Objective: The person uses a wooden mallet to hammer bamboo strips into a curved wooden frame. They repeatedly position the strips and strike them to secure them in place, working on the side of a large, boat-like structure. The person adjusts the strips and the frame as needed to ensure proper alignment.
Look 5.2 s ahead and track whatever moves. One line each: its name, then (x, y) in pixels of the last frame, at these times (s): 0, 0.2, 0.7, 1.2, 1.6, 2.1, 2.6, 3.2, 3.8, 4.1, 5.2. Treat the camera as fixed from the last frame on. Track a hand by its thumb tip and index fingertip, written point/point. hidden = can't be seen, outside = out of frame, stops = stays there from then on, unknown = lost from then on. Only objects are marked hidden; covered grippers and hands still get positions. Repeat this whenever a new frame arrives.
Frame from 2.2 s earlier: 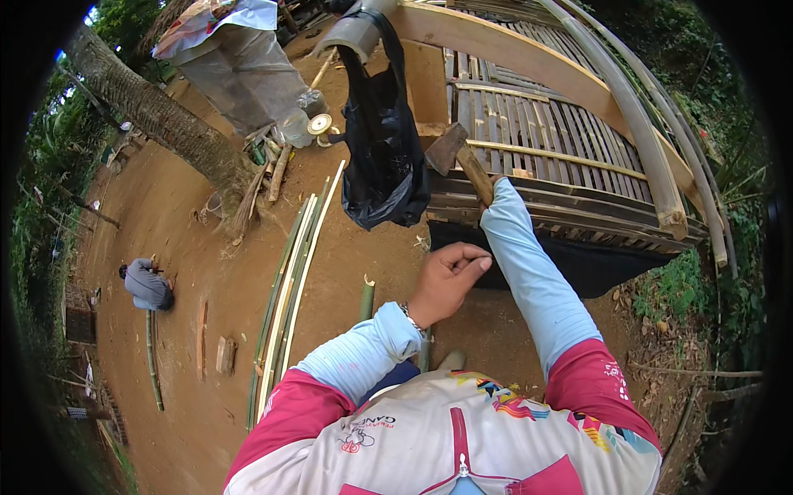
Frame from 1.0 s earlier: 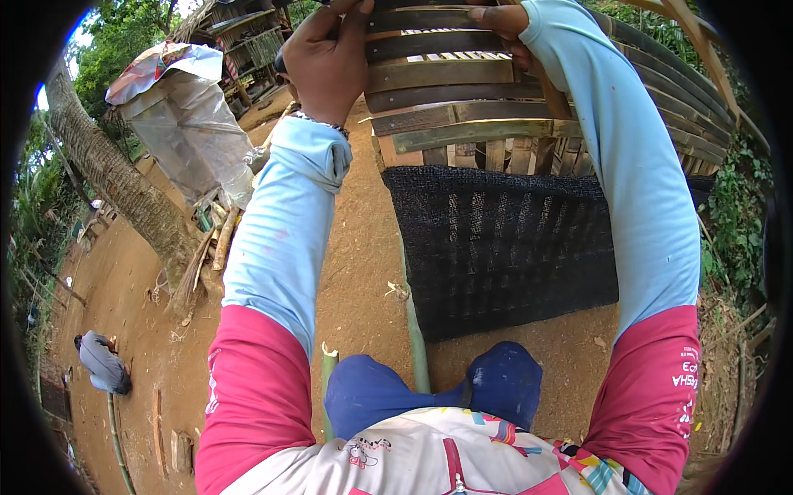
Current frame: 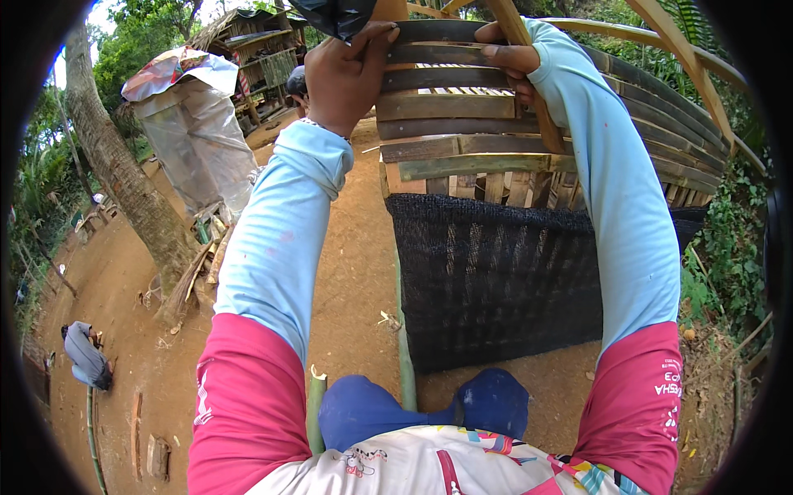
hatchet with wooden handle: (513, 32) (518, 33) (476, 107) (446, 70) (464, 66) (454, 72) (484, 68) (525, 56) (527, 30) (545, 33) (499, 347)
left hand: (390, 37)/(388, 28) (392, 37)/(387, 29) (397, 35)/(390, 29) (398, 37)/(393, 29) (396, 29)/(392, 24) (400, 26)/(398, 24) (396, 27)/(394, 26) (403, 27)/(395, 29) (387, 44)/(380, 31) (478, 77)/(482, 38) (467, 85)/(474, 34)
right hand: (481, 49)/(480, 37) (480, 45)/(478, 34) (473, 137)/(479, 127) (441, 123)/(448, 77) (447, 123)/(454, 76) (452, 115)/(455, 71) (460, 119)/(463, 75) (491, 94)/(511, 68) (499, 45)/(510, 34) (512, 47)/(522, 38) (475, 421)/(487, 379)

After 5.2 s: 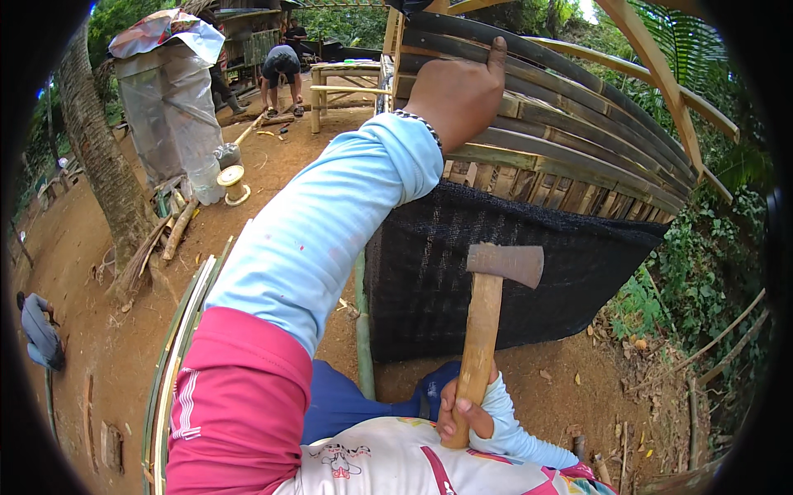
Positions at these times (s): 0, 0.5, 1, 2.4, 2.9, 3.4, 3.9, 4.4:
hatchet with wooden handle: (482, 324) (532, 66) (525, 53) (505, 52) (531, 49) (558, 53) (562, 60) (524, 136)
left hand: (476, 82)/(493, 41) (477, 86)/(479, 70) (481, 82)/(485, 51) (481, 83)/(492, 46) (480, 80)/(492, 41) (485, 82)/(491, 48) (476, 84)/(492, 41) (473, 84)/(493, 40)
right hand: (462, 396)/(469, 357) (533, 136)/(532, 109) (525, 102)/(526, 76) (534, 89)/(534, 101) (520, 87)/(520, 82) (556, 94)/(555, 86) (555, 105)/(553, 108) (498, 179)/(507, 165)

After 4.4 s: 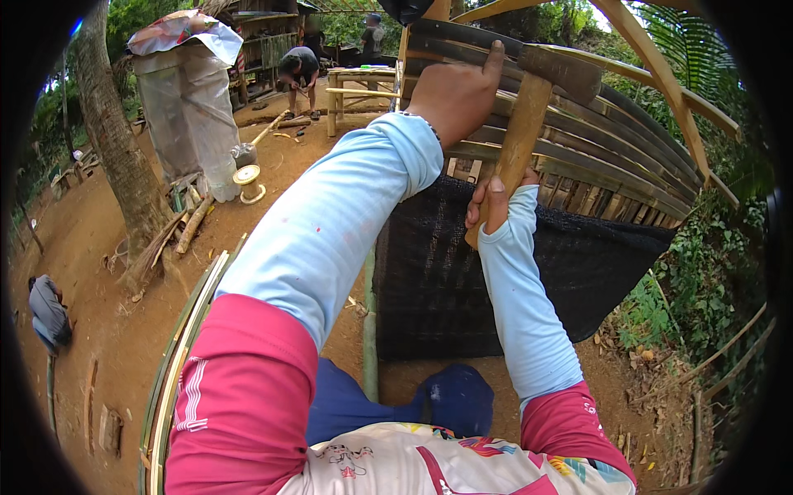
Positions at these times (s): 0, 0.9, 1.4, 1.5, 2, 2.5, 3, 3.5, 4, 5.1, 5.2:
hatchet with wooden handle: (522, 134) (454, 76) (473, 71) (513, 82) (446, 80) (450, 263) (414, 325) (431, 324) (663, 312) (685, 239) (685, 240)
left hand: (474, 86)/(492, 44) (353, 107)/(349, 80) (341, 105)/(340, 84) (341, 105)/(340, 86) (342, 118)/(341, 103) (405, 253)/(423, 264) (398, 333)/(414, 348) (401, 342)/(418, 391) (627, 342)/(625, 354) (695, 201)/(695, 196) (694, 205)/(695, 200)
right hand: (497, 174)/(506, 162) (441, 130)/(454, 116) (450, 130)/(472, 112) (460, 129)/(486, 109) (444, 147)/(459, 123) (418, 291)/(421, 290) (410, 368)/(425, 375) (413, 385)/(436, 401) (649, 336)/(625, 362) (687, 220)/(677, 222) (687, 220)/(676, 222)

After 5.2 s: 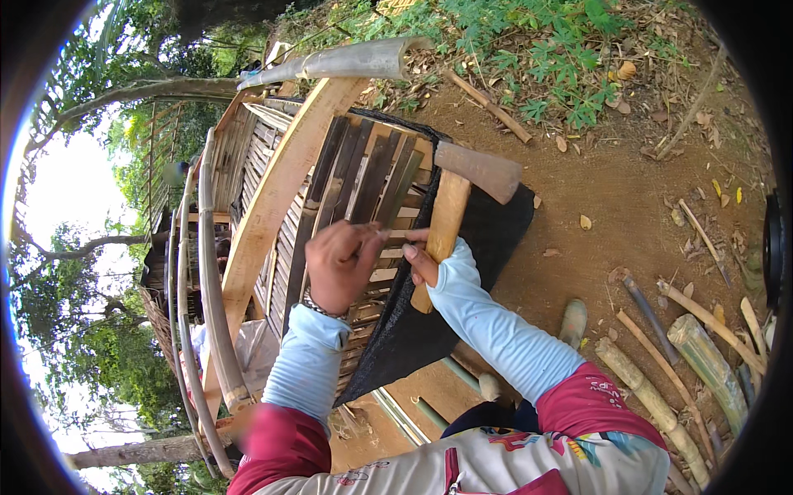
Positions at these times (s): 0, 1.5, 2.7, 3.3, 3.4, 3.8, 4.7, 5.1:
hatchet with wooden handle: (447, 215) (463, 332) (428, 120) (390, 62) (378, 62) (360, 73) (351, 75) (339, 78)
small metal nail: hidden hidden hidden hidden hidden hidden (326, 185) (313, 170)
left hand: (382, 236)/(372, 234) (433, 390)/(428, 380) (348, 296)/(343, 297) (317, 238)/(312, 240) (313, 235)/(309, 238) (305, 227)/(297, 229) (330, 192)/(318, 189) (329, 173)/(316, 168)
right hand: (406, 247)/(409, 237) (455, 377)/(462, 372) (419, 159)/(419, 137) (373, 120)/(361, 89) (370, 120)/(354, 87) (360, 122)/(334, 90) stops

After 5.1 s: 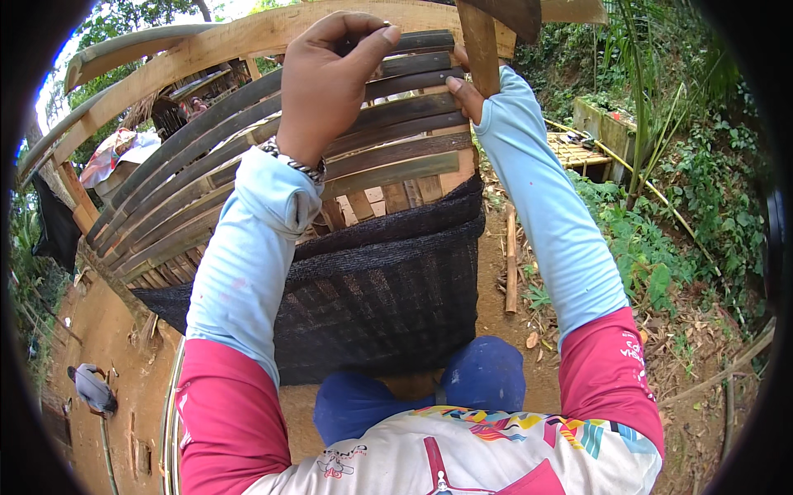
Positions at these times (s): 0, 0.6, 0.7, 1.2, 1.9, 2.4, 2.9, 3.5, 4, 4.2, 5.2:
hatchet with wooden handle: (481, 43) (475, 46) (476, 46) (494, 54) (494, 67) (511, 85) (505, 117) (495, 94) (498, 87) (498, 87) (516, 79)
small metal nail: (387, 24) (407, 29) (421, 32) (425, 39) (420, 33) (423, 33) (422, 34) hidden hidden hidden hidden
left hand: (395, 36)/(387, 34) (410, 43)/(401, 34) (419, 44)/(411, 34) (420, 45)/(414, 37) (426, 42)/(416, 30) (428, 41)/(418, 29) (426, 42)/(417, 30) (438, 35)/(430, 32) (435, 34)/(429, 31) (432, 34)/(427, 32) (430, 35)/(425, 39)
right hand: (451, 84)/(462, 54) (451, 86)/(459, 56) (450, 85)/(460, 56) (452, 85)/(456, 54) (453, 90)/(459, 62) (472, 108)/(487, 80) (489, 152)/(505, 147) (485, 134)/(490, 94) (487, 127)/(499, 78) (488, 123)/(495, 75) (490, 123)/(486, 80)

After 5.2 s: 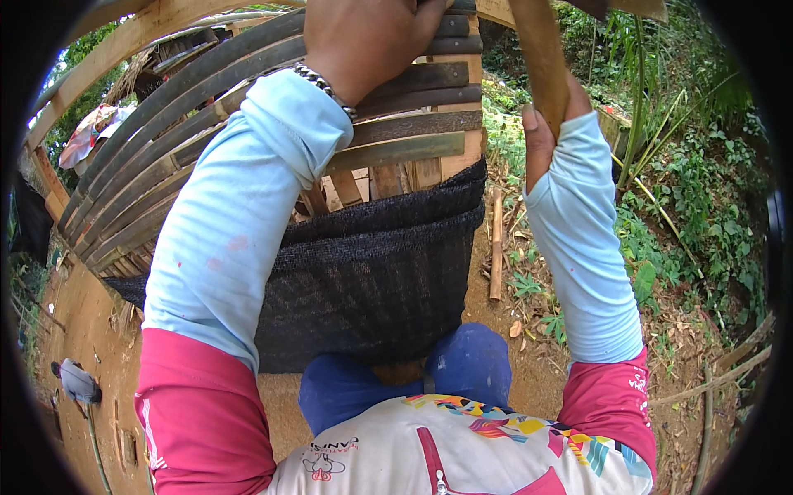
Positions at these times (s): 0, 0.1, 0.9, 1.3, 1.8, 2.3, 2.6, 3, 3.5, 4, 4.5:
hatchet with wooden handle: (543, 59) (518, 61) (530, 63) (532, 45) (533, 57) (542, 55) (547, 54) (503, 61) (542, 45) (521, 42) (665, 56)
right hand: (508, 105)/(509, 55) (507, 105)/(509, 56) (507, 107)/(515, 63) (507, 84)/(527, 58) (510, 106)/(522, 63) (527, 102)/(537, 70) (536, 100)/(557, 103) (524, 112)/(534, 123) (529, 86)/(543, 85) (585, 76)/(592, 70) (605, 85)/(620, 82)

